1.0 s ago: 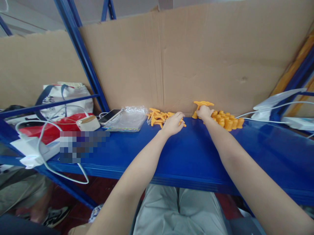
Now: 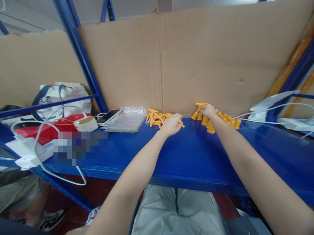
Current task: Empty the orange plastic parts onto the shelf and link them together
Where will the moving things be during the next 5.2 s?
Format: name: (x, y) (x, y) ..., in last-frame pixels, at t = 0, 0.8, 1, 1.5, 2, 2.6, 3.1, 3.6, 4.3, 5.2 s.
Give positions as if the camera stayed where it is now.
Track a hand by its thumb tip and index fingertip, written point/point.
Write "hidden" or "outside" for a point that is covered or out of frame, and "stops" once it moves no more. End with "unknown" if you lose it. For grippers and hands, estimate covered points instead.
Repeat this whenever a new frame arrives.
orange corkscrew with sleeve: (201, 110) (201, 111) (200, 111) (199, 112) (199, 114) (198, 116) (198, 115) (200, 116) (198, 123) (201, 122)
orange corkscrew with sleeve: (196, 112) (196, 112) (196, 112) (196, 112) (196, 112) (190, 129) (194, 126) (186, 123) (186, 124) (180, 119)
left hand: (179, 122)/(183, 120) (179, 122)/(182, 120) (179, 122)/(183, 119) (179, 122)/(183, 120) (179, 124)/(183, 121) (183, 131)/(188, 126) (190, 129)/(192, 129) (185, 117)/(182, 118) (180, 118)/(180, 118) (175, 118)/(174, 114)
right hand: (199, 109)/(199, 110) (203, 109)/(205, 106) (201, 109)/(205, 100) (195, 109)/(194, 104) (196, 108)/(193, 105) (192, 110)/(191, 110) (194, 107)/(195, 108) (198, 106)/(194, 106) (191, 119)/(194, 121) (184, 125)/(180, 124)

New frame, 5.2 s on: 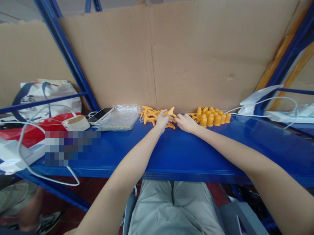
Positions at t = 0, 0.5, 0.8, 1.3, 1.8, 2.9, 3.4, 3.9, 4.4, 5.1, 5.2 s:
orange corkscrew with sleeve: (173, 116) (184, 112) (187, 114) stops
left hand: (169, 115)/(168, 110) (171, 116)/(171, 113) (171, 117)/(171, 113) (173, 118)/(172, 114) (173, 118)/(172, 114) (172, 118)/(172, 113) (172, 118)/(173, 113) (172, 118)/(173, 114) (171, 123)/(175, 121) (171, 127)/(174, 124) (171, 127)/(173, 124)
right hand: (177, 122)/(174, 120) (182, 119)/(183, 117) (184, 118)/(186, 117) (187, 118)/(187, 117) (185, 116)/(186, 115) (195, 112)/(197, 109) (198, 115)/(197, 110) (198, 114)/(195, 109) (197, 113)/(196, 111) (191, 105)/(187, 104) (190, 109)/(187, 109)

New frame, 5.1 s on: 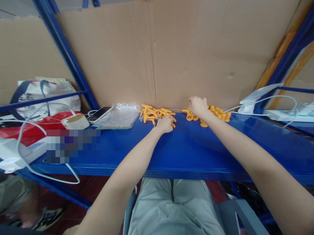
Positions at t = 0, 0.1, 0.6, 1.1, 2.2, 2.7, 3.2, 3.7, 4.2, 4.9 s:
orange plastic sleeve: hidden hidden (191, 122) (189, 120) (182, 123) (180, 121) (185, 119) (191, 113) (188, 112) (185, 112)
orange T-handle corkscrew: hidden hidden hidden (165, 109) (159, 105) (163, 110) (167, 117) (171, 115) (172, 114) (174, 112)
left hand: (171, 126)/(174, 123) (171, 126)/(173, 123) (168, 122)/(172, 121) (166, 116)/(170, 108) (163, 112)/(165, 102) (165, 110)/(166, 103) (167, 120)/(167, 119) (168, 119)/(171, 117) (170, 117)/(172, 115) (171, 115)/(175, 113)
right hand: (191, 103)/(187, 102) (190, 108)/(187, 107) (194, 116)/(190, 114) (189, 120)/(185, 114) (182, 123)/(181, 117) (179, 124)/(178, 121) (185, 121)/(183, 119) (194, 114)/(192, 113) (190, 114)/(187, 112) (189, 113)/(182, 108)

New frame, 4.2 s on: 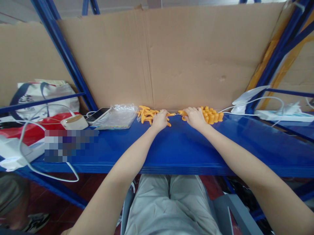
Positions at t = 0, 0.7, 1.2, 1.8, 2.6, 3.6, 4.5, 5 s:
left hand: (166, 117)/(169, 116) (167, 115)/(171, 113) (171, 114)/(171, 114) (168, 112)/(169, 113) (169, 113)/(170, 114) (171, 113)/(170, 114) stops
right hand: (185, 115)/(183, 113) (184, 113)/(178, 109) (182, 115)/(177, 108) (182, 111)/(180, 105) (183, 108)/(182, 107) (183, 105)/(186, 117) stops

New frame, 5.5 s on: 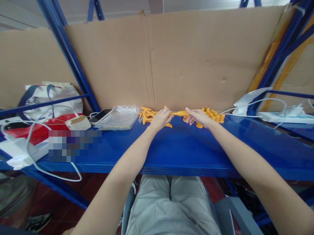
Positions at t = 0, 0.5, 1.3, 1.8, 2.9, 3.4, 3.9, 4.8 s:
orange plastic sleeve: (182, 114) (181, 112) (181, 113) (182, 113) (190, 111) (185, 116) (183, 117) (182, 119)
orange T-handle corkscrew: (170, 114) (170, 113) (170, 113) (171, 113) (183, 111) (182, 113) stops
left hand: (172, 115)/(171, 115) (171, 114)/(170, 115) (172, 114)/(171, 114) (172, 115)/(171, 114) (169, 120)/(171, 118) (168, 123)/(170, 124) stops
right hand: (183, 107)/(185, 118) (182, 112)/(184, 115) (182, 108)/(185, 116) (184, 106)/(184, 117) (186, 114)/(187, 109) (184, 119)/(181, 118) (180, 122)/(179, 122) (198, 113)/(196, 113)

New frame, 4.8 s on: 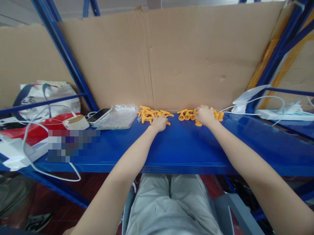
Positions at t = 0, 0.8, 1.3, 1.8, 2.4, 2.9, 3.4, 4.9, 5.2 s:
orange plastic sleeve: (199, 121) (194, 124) (189, 125) (189, 121) (189, 117) (188, 118) (184, 118) (182, 113) (184, 112)
orange T-handle corkscrew: (167, 123) (168, 126) (172, 125) (170, 122) (169, 121) (169, 120) (169, 119) (169, 113) (170, 113)
left hand: (165, 122)/(167, 122) (167, 121)/(171, 119) (168, 125)/(172, 126) (168, 124)/(168, 124) (167, 122)/(167, 121) (166, 122)/(167, 120) (166, 121)/(167, 119) (167, 115)/(167, 112) (167, 115)/(168, 112)
right hand: (197, 112)/(195, 112) (189, 120)/(189, 121) (184, 121)/(185, 122) (186, 124)/(190, 124) (190, 118)/(186, 118) (190, 119)/(185, 118) (185, 119)/(179, 116) (184, 113)/(185, 110) (186, 108)/(186, 112)

